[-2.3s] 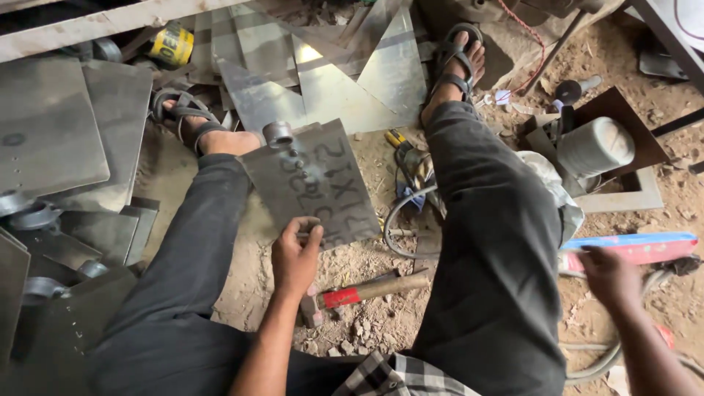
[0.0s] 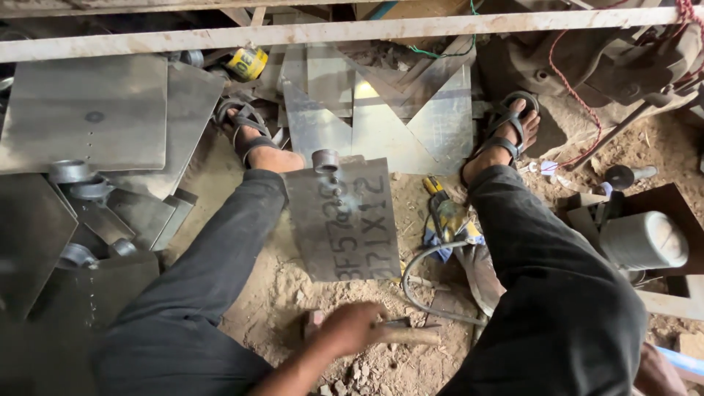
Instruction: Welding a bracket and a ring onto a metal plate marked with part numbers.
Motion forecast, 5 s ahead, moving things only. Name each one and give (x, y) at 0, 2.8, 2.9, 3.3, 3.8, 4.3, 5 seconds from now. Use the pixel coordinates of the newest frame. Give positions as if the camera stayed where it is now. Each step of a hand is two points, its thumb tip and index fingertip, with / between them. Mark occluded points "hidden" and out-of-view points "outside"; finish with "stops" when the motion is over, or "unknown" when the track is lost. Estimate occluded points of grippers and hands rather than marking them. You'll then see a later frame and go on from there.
welding electrode rod: hidden (383, 248) (386, 245) (370, 234) (373, 232) (381, 262) (393, 268)
yellow electrode holder wrapped in cloth: (445, 212) (445, 212) (445, 212) (438, 205) (467, 214) (434, 272) (429, 282)
left hand: (388, 341)/(382, 331) (377, 261)/(385, 261) (378, 260)/(385, 259) (366, 263)/(364, 253) (380, 269)/(376, 257) (413, 298)/(405, 298) (402, 294)/(402, 293)

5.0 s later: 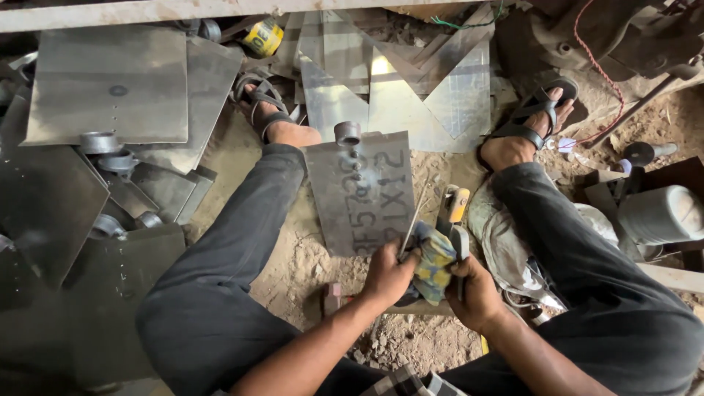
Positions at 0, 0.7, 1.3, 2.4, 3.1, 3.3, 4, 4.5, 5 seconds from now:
welding electrode rod: (410, 229) (379, 199) (388, 200) (387, 209) (371, 254) (365, 252) (362, 230) (340, 234) (340, 232)
yellow electrode holder wrapped in cloth: (445, 242) (439, 249) (422, 253) (427, 256) (480, 256) (464, 269) (459, 252) (460, 254) (456, 250)
left hand: (419, 253)/(419, 253) (398, 230)/(395, 223) (398, 221)/(392, 216) (396, 221)/(395, 218) (355, 272)/(351, 273) (355, 273)/(346, 268) (383, 226)/(381, 224) (374, 227)/(373, 219) (378, 226)/(383, 218)
right hand: (455, 269)/(440, 251) (437, 264)/(431, 246) (425, 280)/(431, 243) (427, 277)/(420, 253) (479, 272)/(469, 253) (467, 290)/(464, 265) (480, 255)/(448, 263) (459, 264)/(452, 261) (458, 270)/(454, 240)

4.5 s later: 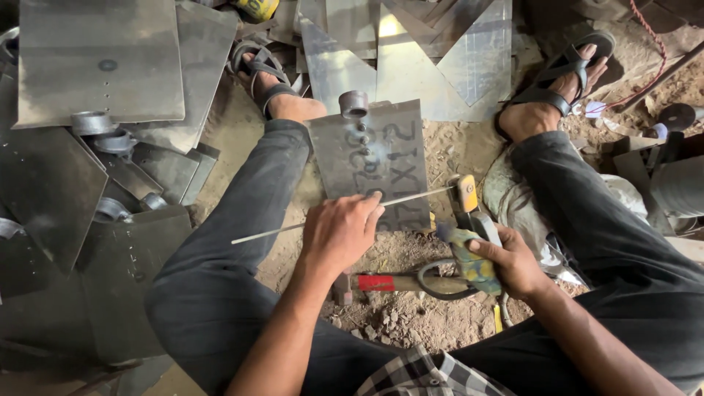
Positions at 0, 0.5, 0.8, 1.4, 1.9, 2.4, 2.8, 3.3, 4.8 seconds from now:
numbered metal plate with ring: (368, 163) (368, 163) (368, 163) (370, 169) (370, 169) (370, 174) (370, 177) (377, 180) (378, 165)
welding electrode rod: (344, 216) (344, 214) (344, 213) (488, 85) (485, 88) (492, 86) (501, 105) (458, 153) (428, 147)
yellow electrode holder wrapped in cloth: (473, 233) (469, 229) (466, 240) (571, 196) (571, 196) (581, 196) (592, 206) (551, 226) (511, 216)
left hand: (380, 208)/(379, 198) (384, 207)/(390, 198) (381, 209)/(390, 195) (350, 194)/(318, 184) (347, 198)/(330, 197) (352, 203)/(346, 200) (335, 191)/(334, 193) (350, 194)/(347, 204) (352, 179)/(354, 185)
right hand: (472, 244)/(464, 241) (471, 251)/(467, 218) (482, 276)/(452, 244) (571, 229)/(544, 200) (558, 228)/(542, 200) (564, 233)/(545, 195) (571, 243)/(570, 209) (515, 273)/(570, 226) (478, 259)/(534, 214)

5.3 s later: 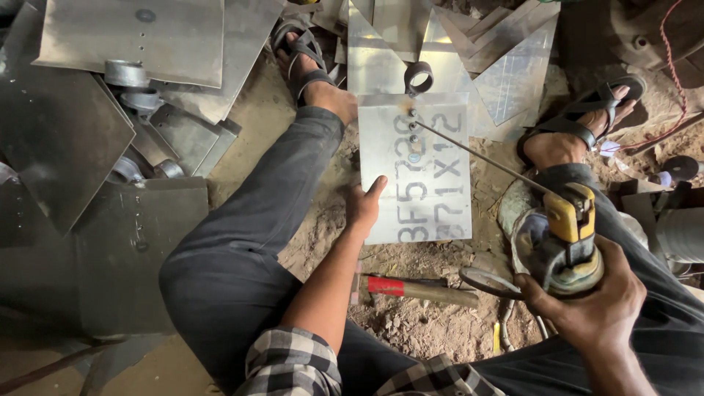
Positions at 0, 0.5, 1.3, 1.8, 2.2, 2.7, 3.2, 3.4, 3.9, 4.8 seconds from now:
welding electrode rod: (483, 157) (485, 162) (480, 167) (467, 178) (491, 172) (474, 170) (501, 162) (484, 166) (481, 171) (483, 176)
yellow electrode holder wrapped in cloth: (565, 239) (564, 240) (551, 249) (531, 270) (558, 260) (544, 256) (576, 267) (559, 259) (549, 256) (547, 255)
right hand: (525, 276)/(588, 234) (524, 277)/(581, 241) (513, 281)/(574, 241) (502, 288)/(558, 252) (521, 284)/(581, 249) (509, 286)/(564, 247) (527, 286)/(585, 248) (517, 286)/(579, 252) (510, 287)/(570, 248) (510, 287)/(566, 255)

